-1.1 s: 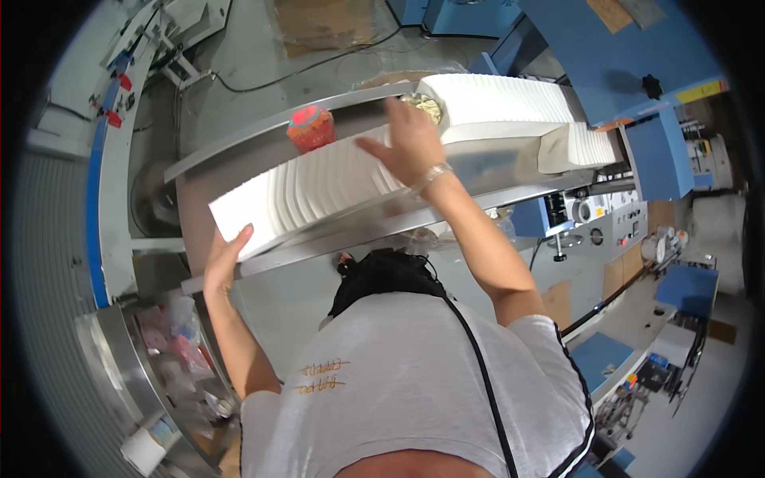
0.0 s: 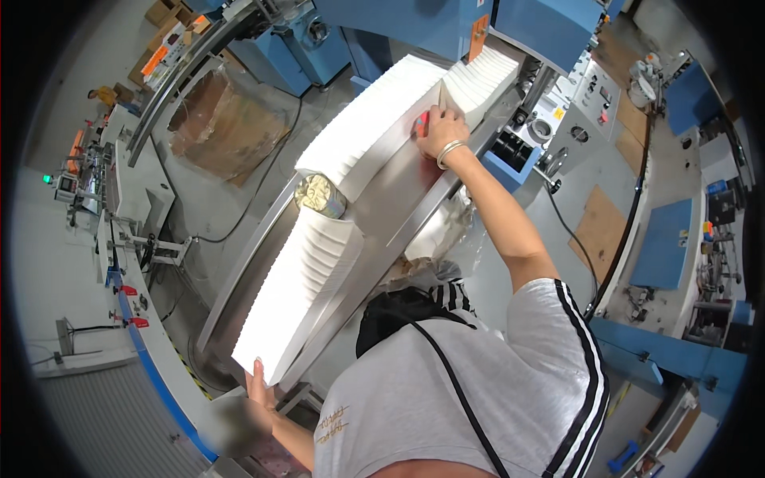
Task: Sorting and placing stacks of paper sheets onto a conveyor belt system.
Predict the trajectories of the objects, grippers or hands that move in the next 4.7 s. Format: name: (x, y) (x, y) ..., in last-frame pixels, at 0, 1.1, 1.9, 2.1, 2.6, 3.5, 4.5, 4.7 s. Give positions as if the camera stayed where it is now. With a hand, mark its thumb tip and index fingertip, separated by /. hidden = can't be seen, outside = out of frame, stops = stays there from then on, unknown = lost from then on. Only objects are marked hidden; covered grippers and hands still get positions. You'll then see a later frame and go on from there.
long stack of white folded paper sheets: (296, 287) (288, 309) (242, 377) (239, 443) outside outside outside outside
red can: (426, 124) (438, 137) (438, 137) (438, 137) hidden hidden hidden hidden
left hand: (254, 363)/(250, 354) (238, 375)/(246, 364) (265, 428)/(247, 423) outside outside outside (227, 473)/(227, 461) outside/(230, 472)
right hand: (417, 135)/(431, 116) (317, 231)/(334, 232) (279, 351)/(261, 334) (260, 406)/(239, 398) (255, 476)/(244, 473) outside outside outside

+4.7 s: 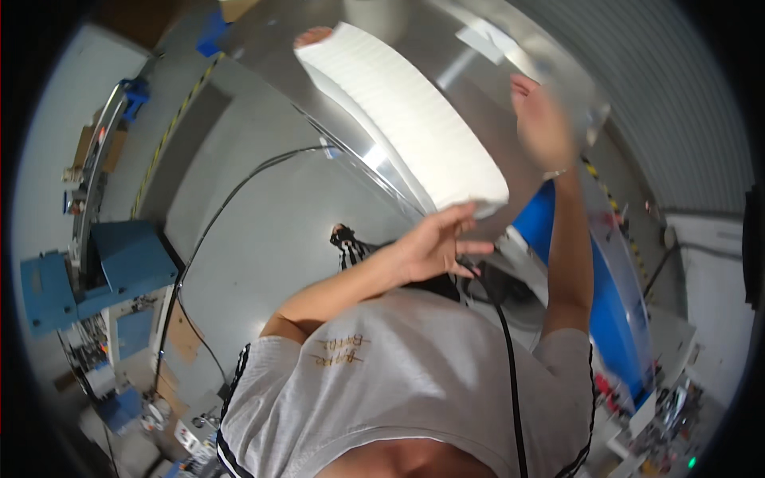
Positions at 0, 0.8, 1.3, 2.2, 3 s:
long stack of white folded paper sheets: (409, 119) (420, 122) (425, 120) (428, 120) (416, 108)
small bundle of white paper sheets: hidden hidden (509, 212) (616, 298) (616, 298)
small bundle of white paper sheets: hidden hidden hidden (512, 206) (611, 295)
left hand: (469, 205)/(482, 207) (471, 211)/(490, 189) (465, 213)/(489, 197) (464, 200)/(480, 183) (458, 189)/(474, 164)
right hand: (505, 105)/(506, 83) (493, 203)/(512, 173) (498, 215)/(508, 191) (490, 209)/(499, 183) (504, 199)/(508, 187)

